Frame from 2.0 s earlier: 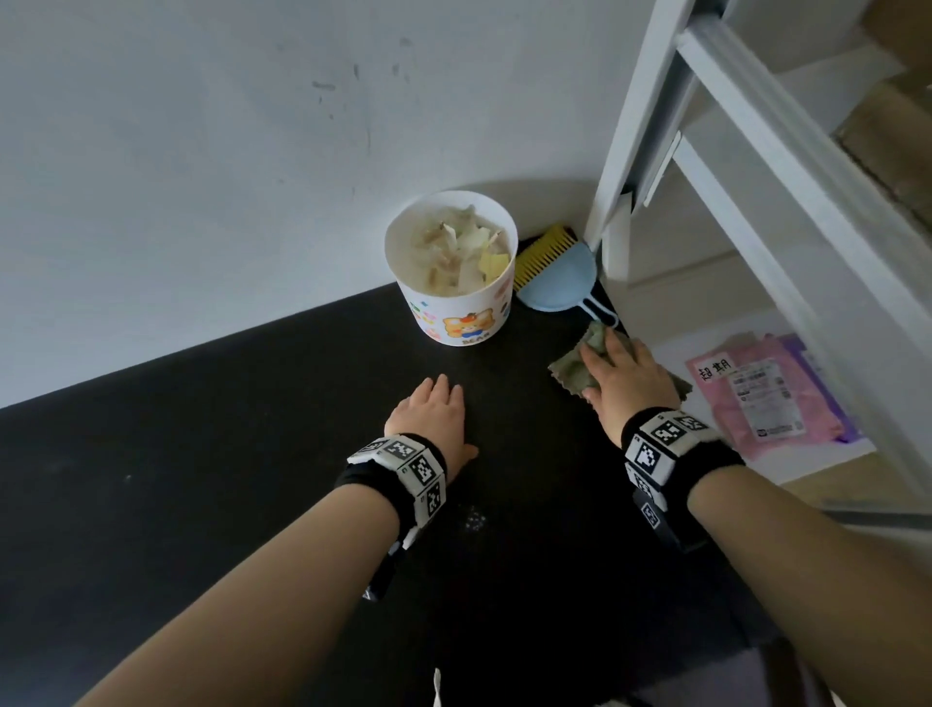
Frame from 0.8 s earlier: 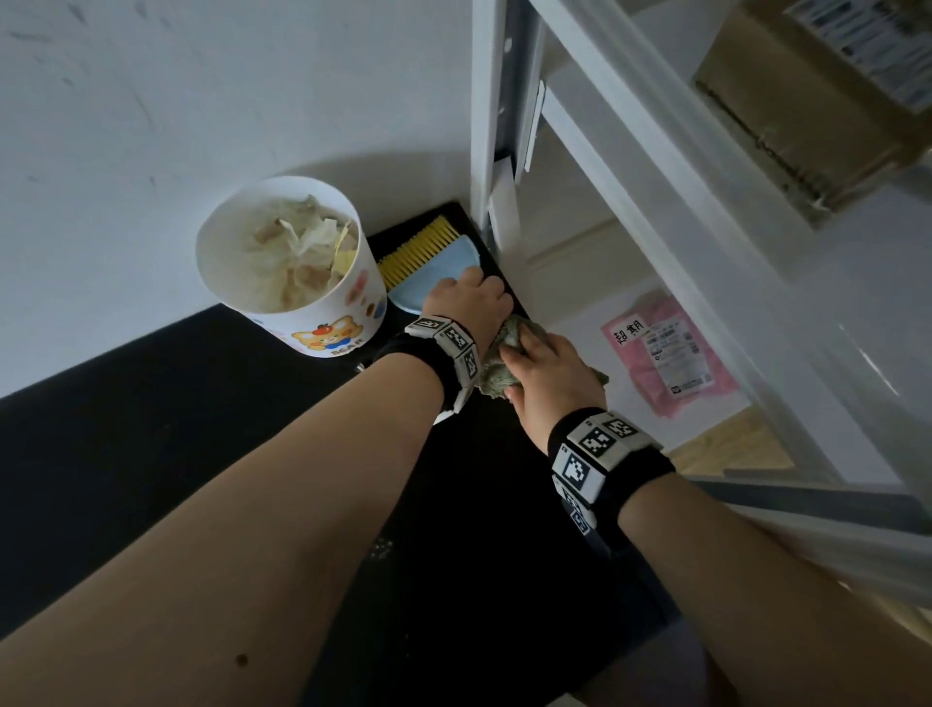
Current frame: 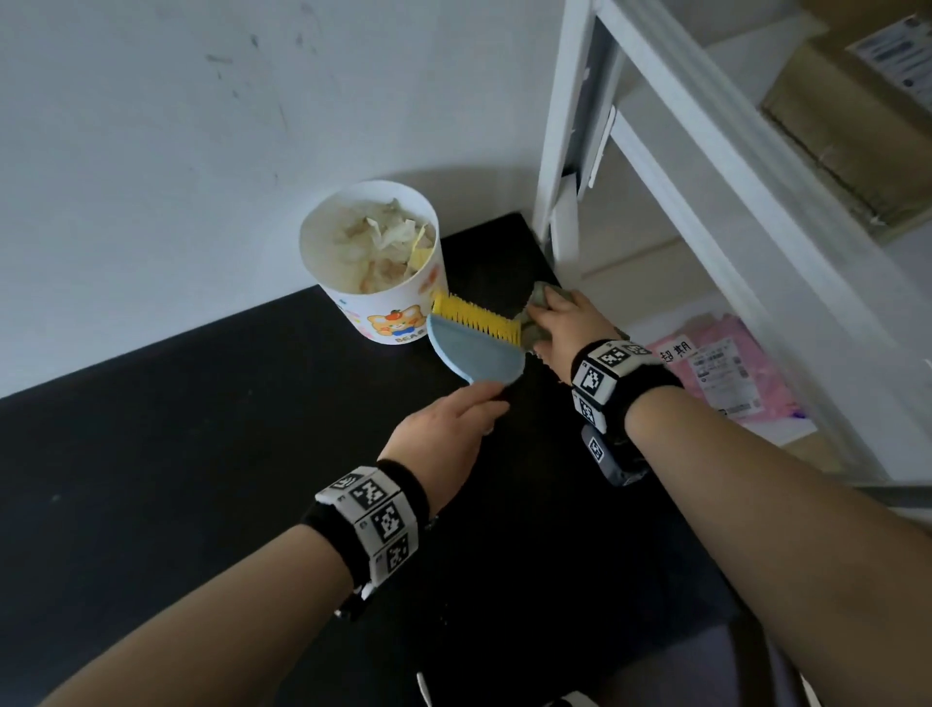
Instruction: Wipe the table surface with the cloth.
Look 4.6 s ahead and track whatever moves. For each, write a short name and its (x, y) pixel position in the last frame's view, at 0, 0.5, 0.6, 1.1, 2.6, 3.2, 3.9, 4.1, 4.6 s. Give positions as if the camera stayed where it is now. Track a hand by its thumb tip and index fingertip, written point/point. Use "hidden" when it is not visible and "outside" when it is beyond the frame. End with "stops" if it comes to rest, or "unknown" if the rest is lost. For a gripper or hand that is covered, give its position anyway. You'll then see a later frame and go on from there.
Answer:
gray-green cleaning cloth: (539, 312) (496, 286) (482, 267) (479, 300) (571, 379) (570, 379) (449, 369) (447, 348) (392, 273)
blue mini dustpan with yellow-bristled brush: (476, 343) (437, 381) (428, 392) (413, 398) (506, 271) (501, 259) stops
small white trash bin with bear print: (376, 264) (376, 264) (376, 264) (376, 264) (376, 264) (376, 264) (349, 271) (294, 274) (212, 307)
left hand: (488, 423)/(514, 386) (422, 453)/(434, 438) (402, 451)/(411, 438) (378, 439)/(384, 439) (506, 315)/(511, 291) (500, 305)/(511, 270) (364, 299)/(369, 301) (312, 309)/(317, 316) (221, 343)/(224, 356)
right hand: (534, 344)/(526, 306) (498, 304)/(480, 275) (481, 289)/(464, 261) (483, 318)/(456, 289) (559, 404)/(533, 359) (555, 404)/(531, 363) (448, 397)/(426, 355) (435, 390)/(415, 351) (375, 312)/(365, 280)

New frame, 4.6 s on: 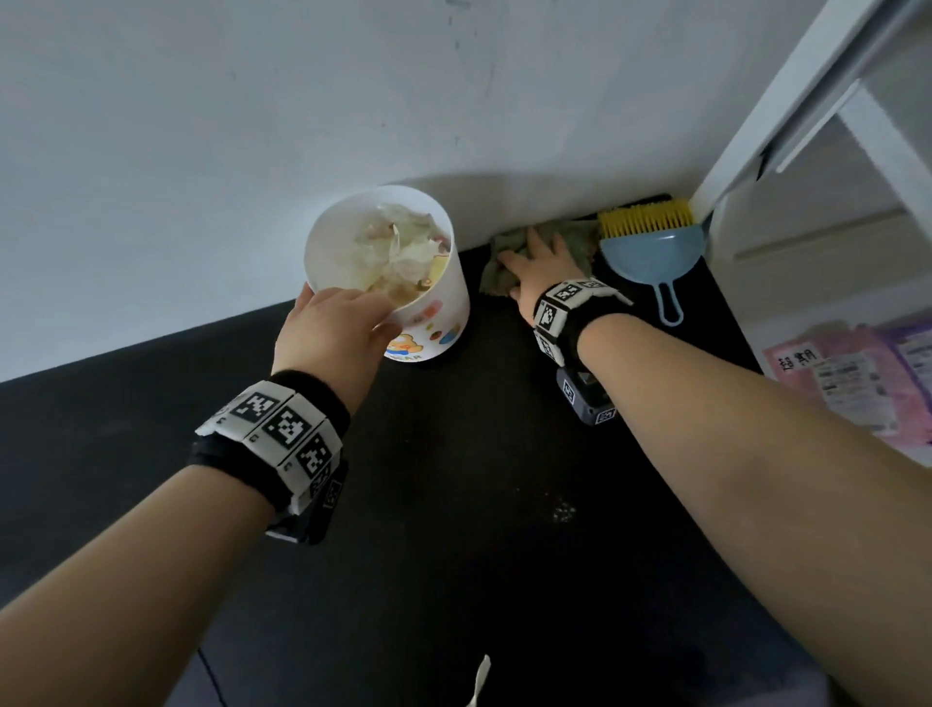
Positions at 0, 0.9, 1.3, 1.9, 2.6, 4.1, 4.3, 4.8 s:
gray-green cleaning cloth: (532, 251) (611, 380) (612, 378) (616, 406) (626, 449) (717, 543) (704, 589) (688, 627)
small white trash bin with bear print: (389, 274) (547, 236) stops
left hand: (391, 312)/(387, 326) (558, 266)/(558, 280) (546, 290)/(532, 236) (577, 472)/(558, 376) (587, 487)/(562, 374) (605, 596)/(639, 462) stops
right hand: (510, 290)/(498, 255) (596, 418)/(577, 381) (601, 411)/(588, 369) (621, 436)/(617, 395) (641, 461)/(625, 424) (728, 574)/(732, 538) (718, 625)/(708, 564) (704, 662)/(693, 599)

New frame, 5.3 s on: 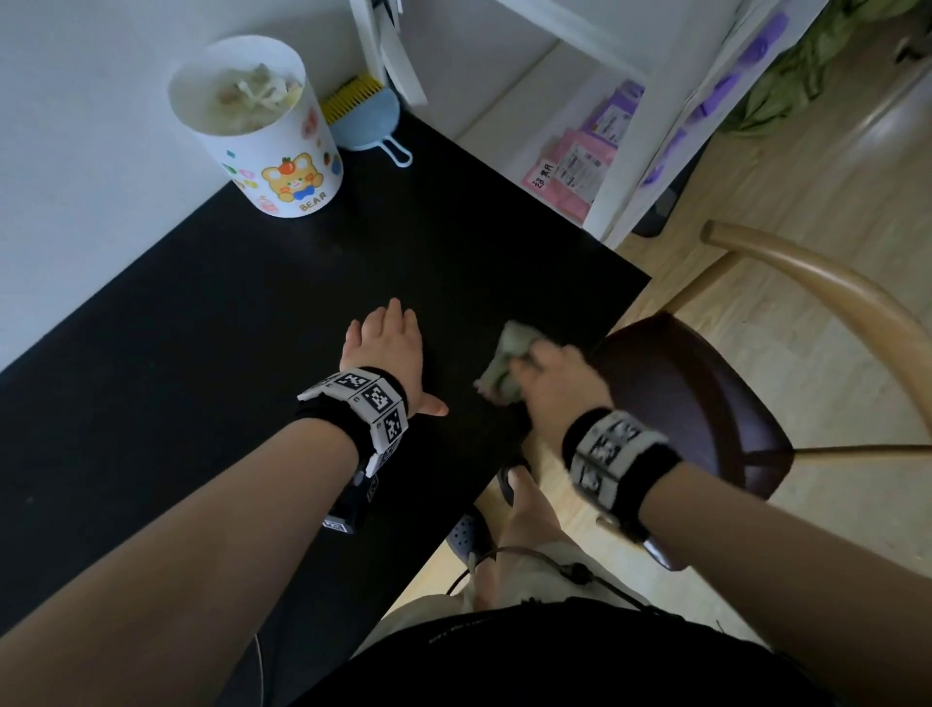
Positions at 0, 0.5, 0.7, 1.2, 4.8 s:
gray-green cleaning cloth: (508, 363) (518, 343) (417, 455) (459, 424) hidden
left hand: (445, 409)/(408, 304) (398, 482)/(348, 365) (399, 480)/(348, 365) (400, 499)/(352, 378) (167, 385)/(123, 289)
right hand: (527, 381)/(510, 344) (525, 369)/(527, 341) (428, 480)/(415, 451) (466, 440)/(473, 418) unknown

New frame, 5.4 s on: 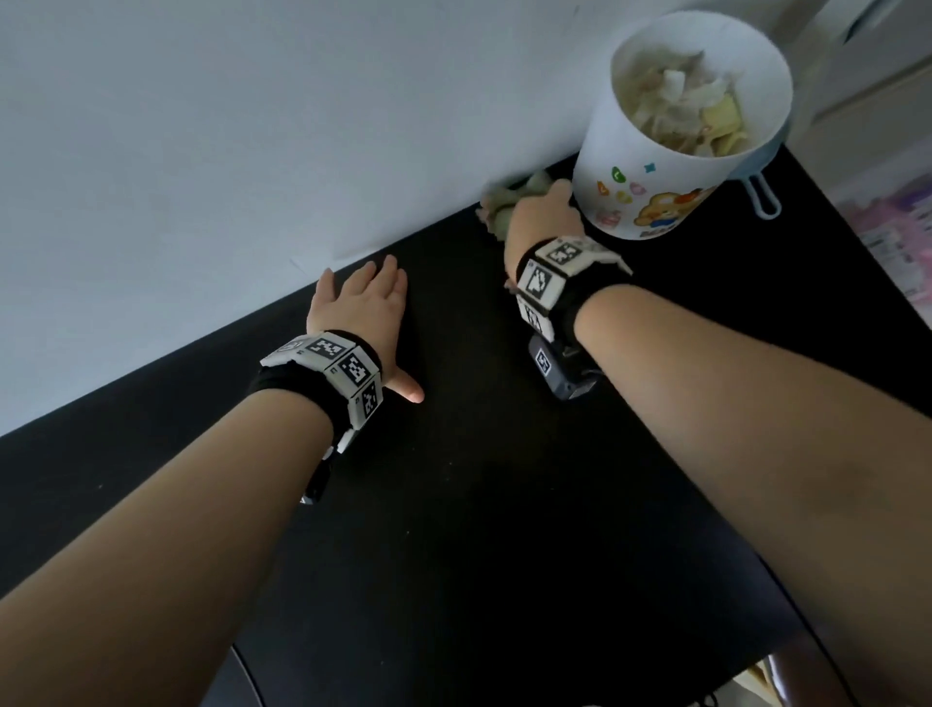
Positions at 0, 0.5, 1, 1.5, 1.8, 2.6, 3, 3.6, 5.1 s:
gray-green cleaning cloth: hidden (516, 200) (579, 276) (592, 377) (508, 485) (611, 516) (549, 673) outside (560, 656)
left hand: (424, 401)/(403, 266) (423, 402)/(401, 265) (437, 423)/(416, 296) (464, 547)/(436, 400) (476, 582)/(449, 434) (500, 663)/(493, 505) (526, 694)/(516, 533) outside/(522, 602) outside/(361, 601)

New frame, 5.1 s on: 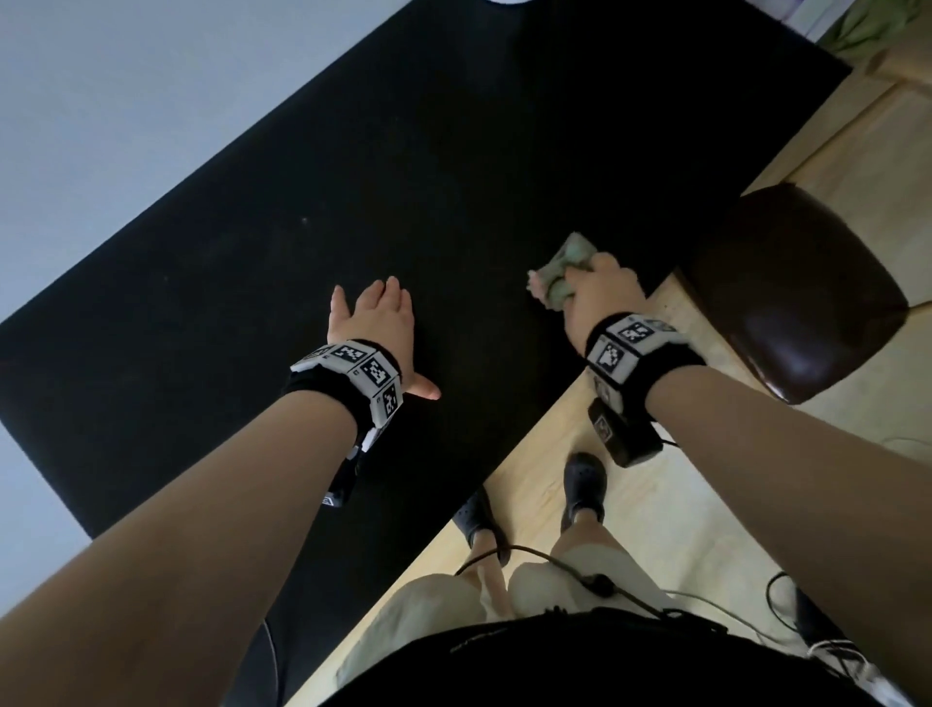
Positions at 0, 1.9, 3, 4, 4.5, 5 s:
gray-green cleaning cloth: (564, 271) (376, 235) (311, 142) (340, 155) (379, 156) (337, 153)
left hand: (441, 395)/(404, 285) (335, 258)/(286, 165) (333, 257)/(285, 163) (331, 256)/(260, 168) (342, 322)/(270, 235) (338, 325)/(270, 234)
right hand: (572, 298)/(573, 274) (396, 225)/(383, 224) (330, 137)/(321, 136) (368, 175)/(355, 161) (404, 196)/(396, 165) (360, 180)/(350, 159)

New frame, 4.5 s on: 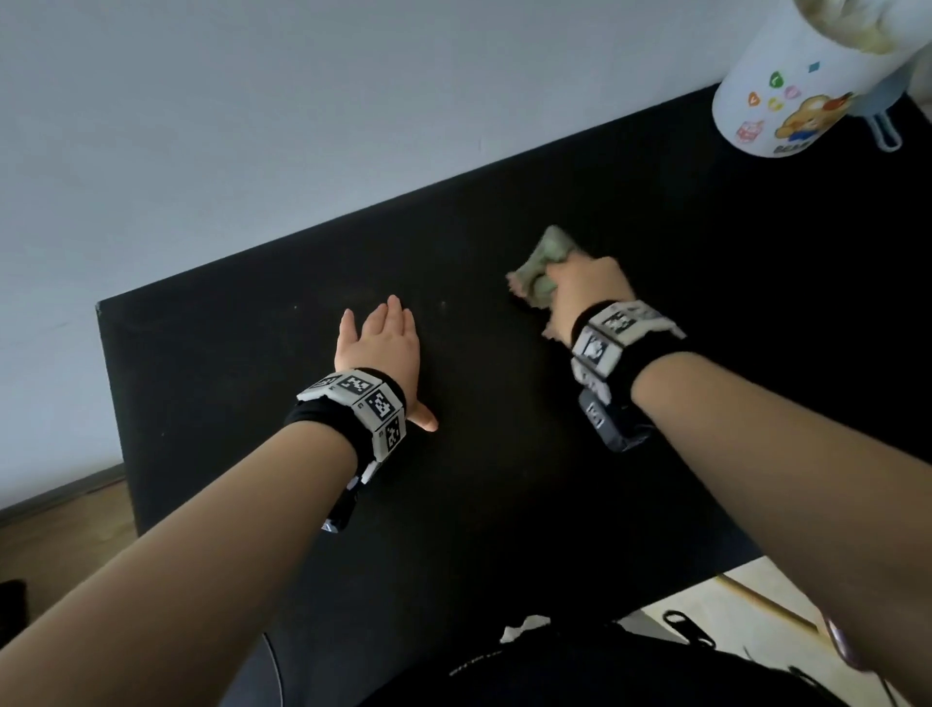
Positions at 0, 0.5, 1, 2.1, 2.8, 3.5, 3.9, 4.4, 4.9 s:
gray-green cleaning cloth: (543, 267) (504, 248) (469, 210) (429, 198) (423, 204) (435, 372) (449, 278) (496, 314) (538, 377)
left hand: (437, 428)/(405, 305) (431, 427)/(405, 304) (421, 422)/(357, 306) (419, 424)/(357, 304) (420, 425)/(355, 304) (422, 424)/(357, 304) (395, 481)/(343, 369) (387, 489)/(346, 367) (388, 533)/(372, 403)
right hand: (550, 318)/(555, 279) (514, 286)/(512, 256) (483, 238)/(484, 220) (444, 228)/(449, 216) (421, 223)/(433, 206) (449, 380)/(419, 361) (463, 297)/(460, 278) (507, 346)/(503, 312) (548, 400)/(536, 377)

